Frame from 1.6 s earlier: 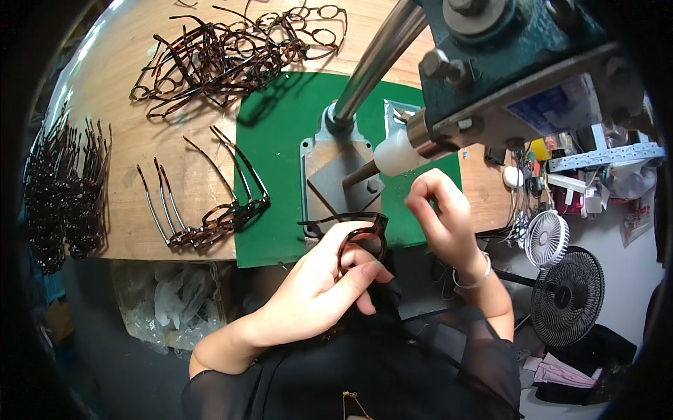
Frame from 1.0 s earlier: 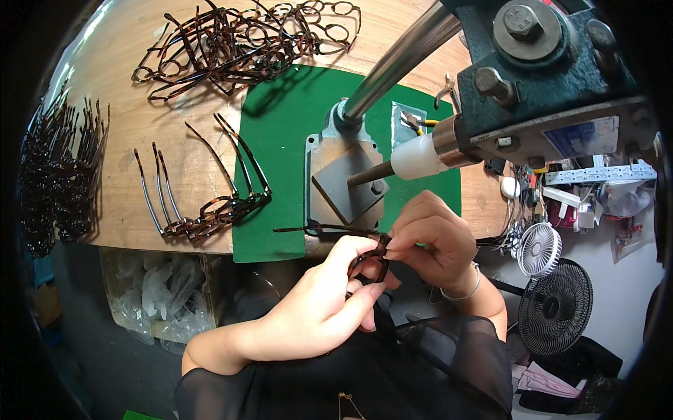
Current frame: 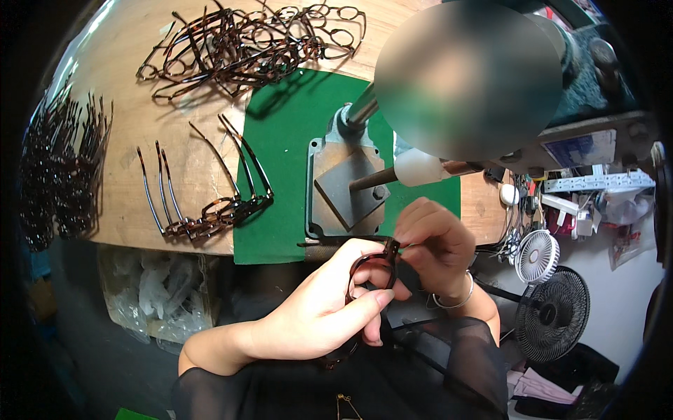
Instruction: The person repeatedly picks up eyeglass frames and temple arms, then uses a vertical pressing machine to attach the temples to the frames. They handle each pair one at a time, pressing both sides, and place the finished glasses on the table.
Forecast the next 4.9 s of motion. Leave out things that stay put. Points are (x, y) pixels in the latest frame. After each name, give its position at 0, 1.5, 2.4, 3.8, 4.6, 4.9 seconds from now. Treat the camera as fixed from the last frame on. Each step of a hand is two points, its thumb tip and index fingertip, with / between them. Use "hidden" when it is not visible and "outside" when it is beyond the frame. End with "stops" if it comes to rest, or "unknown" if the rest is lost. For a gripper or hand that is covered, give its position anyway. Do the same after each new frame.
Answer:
tortoiseshell round eyeglasses: (366, 294) (390, 216) (260, 192) (247, 215) stops
tortoiseshell round eyeglasses: hidden hidden hidden (281, 45) (210, 12) (326, 132)
left hand: (382, 295)/(390, 246) (419, 188)/(400, 147) (280, 201)/(276, 180) (272, 36)/(269, 51) (150, 75)/(216, 15) (362, 250)/(306, 128)

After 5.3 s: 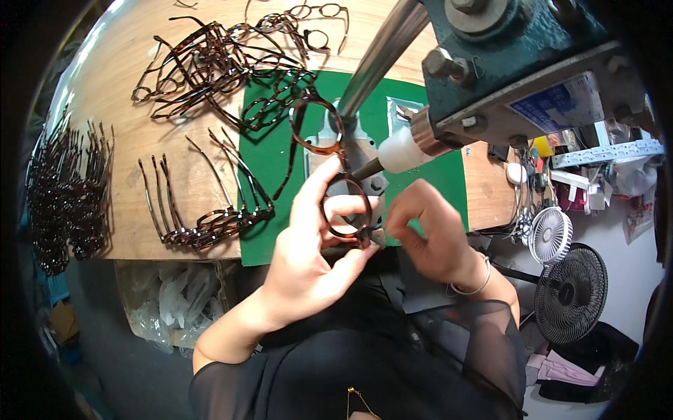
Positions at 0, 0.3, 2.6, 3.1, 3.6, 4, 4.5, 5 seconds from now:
tortoiseshell round eyeglasses: (339, 163) (341, 166) (380, 82) (373, 87) (298, 155) (346, 218) (359, 271) (366, 279)
left hand: (366, 249)/(330, 160) (365, 253)/(331, 164) (440, 166)/(390, 93) (421, 184)/(369, 92) (340, 218)/(297, 148) (331, 207)/(334, 206) (372, 273)/(377, 222) (381, 282)/(388, 231)
right hand: (385, 230)/(394, 223) (368, 247)/(377, 237) unknown

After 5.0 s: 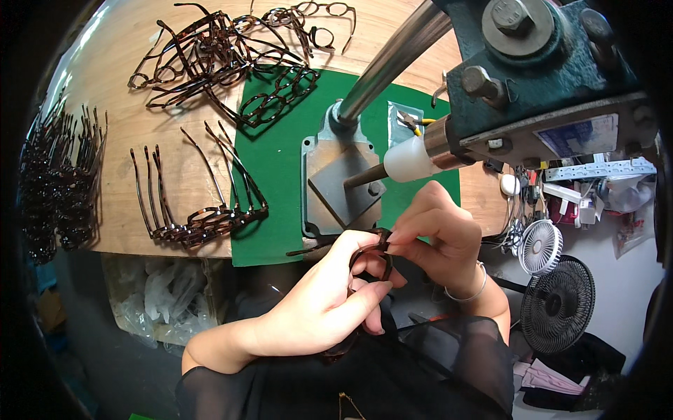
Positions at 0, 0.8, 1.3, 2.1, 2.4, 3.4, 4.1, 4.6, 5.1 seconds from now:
tortoiseshell round eyeglasses: (363, 286) (367, 287) (357, 277) (392, 221) (399, 215) (294, 194) hidden hidden hidden
tortoiseshell round eyeglasses: (279, 105) (279, 105) (279, 105) (279, 105) (279, 105) (279, 105) (279, 105) (276, 102) (272, 73)
small nested stack of tortoiseshell eyeglasses: (197, 224) (197, 224) (197, 224) (197, 224) (197, 224) (197, 224) (95, 160) hidden hidden
left hand: (377, 289)/(387, 238) (379, 299)/(387, 244) (374, 284)/(379, 228) (428, 187)/(411, 146) (432, 191)/(403, 141) (305, 219)/(296, 193) (111, 180)/(109, 161) (277, 122)/(265, 109) (279, 53)/(302, 49)
right hand: (389, 246)/(394, 238) (388, 253)/(393, 236) (384, 242)/(356, 188) unknown

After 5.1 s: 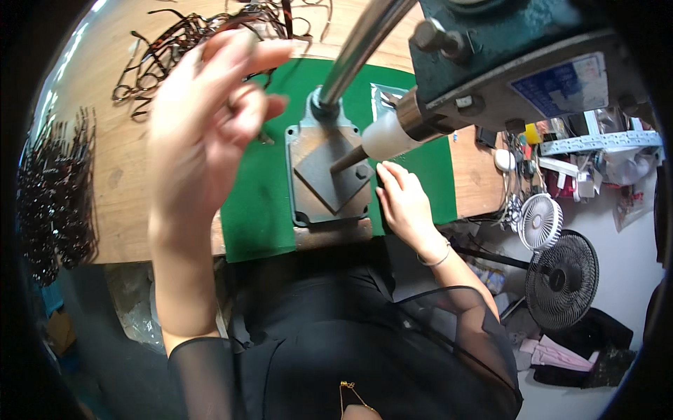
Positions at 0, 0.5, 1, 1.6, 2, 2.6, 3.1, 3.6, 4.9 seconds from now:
tortoiseshell round eyeglasses: (237, 68) (202, 140) (303, 158) (321, 154) (326, 161) (332, 164) (333, 164) (338, 165) (350, 63)
left hand: (239, 47)/(265, 40) (276, 297)/(183, 128) (352, 244)/(295, 151) (356, 254)/(309, 157) (357, 258)/(311, 166) (364, 266)/(318, 165) (365, 268)/(321, 165) (365, 266)/(323, 162) (416, 156)/(363, 71)
right hand: (383, 189)/(384, 166) (388, 178)/(392, 173) (396, 184)/(400, 184) (360, 250)/(365, 238) (356, 255)/(362, 243) (359, 262)/(365, 248) (361, 263)/(368, 250) (368, 261)/(376, 243) unknown

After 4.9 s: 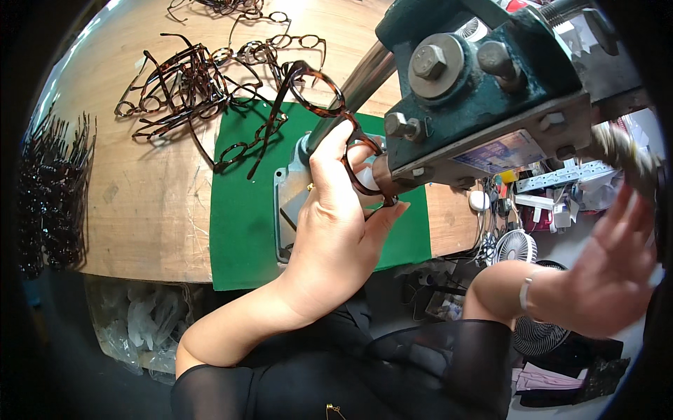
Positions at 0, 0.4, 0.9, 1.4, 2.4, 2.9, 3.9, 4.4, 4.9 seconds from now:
tortoiseshell round eyeglasses: (346, 121) (291, 188) (305, 217) (324, 274) (327, 309) (334, 320) (369, 244) (370, 240) (239, 217)
cloth-wrapped press lever: (631, 155) (614, 145) hidden hidden hidden hidden (618, 149) (589, 209) (617, 152)
left hand: (395, 203)/(357, 130) (347, 274)/(282, 178) (338, 265)/(293, 195) (325, 250)/(325, 232) (340, 310)/(345, 270) (350, 317)/(354, 272) (385, 208)/(369, 174) (382, 213)/(360, 177) (262, 228)/(259, 203)
right hand: (649, 264)/(651, 202) (372, 224)/(378, 203) (378, 211)/(381, 211) (374, 212)/(378, 214) (348, 271)/(356, 264) (354, 273)/(361, 268) unknown

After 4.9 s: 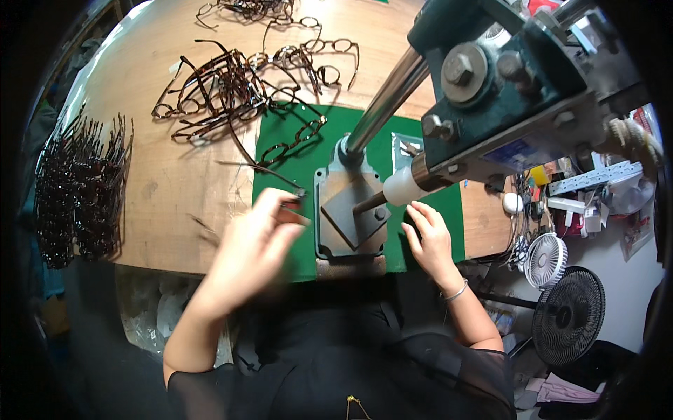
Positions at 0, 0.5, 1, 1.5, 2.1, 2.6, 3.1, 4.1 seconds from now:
tortoiseshell round eyeglasses: (276, 215) (248, 240) stops
tortoiseshell round eyeglasses: (292, 142) (303, 128) (298, 174) (351, 193) (361, 198) (364, 198) (363, 193) (366, 192)
left hand: (298, 226)/(295, 202) (292, 129)/(287, 141) (318, 232)/(291, 189) (378, 271)/(344, 192) (377, 279)/(353, 195) (379, 284)/(358, 197) (387, 282)/(355, 186) (392, 278)/(363, 189)
right hand: (407, 225)/(410, 208) (412, 232)/(415, 214) (407, 213)/(412, 213) (388, 259)/(396, 252) (381, 277)/(384, 266) (382, 277)/(387, 267) (400, 265)/(403, 257) (387, 267)/(392, 256)

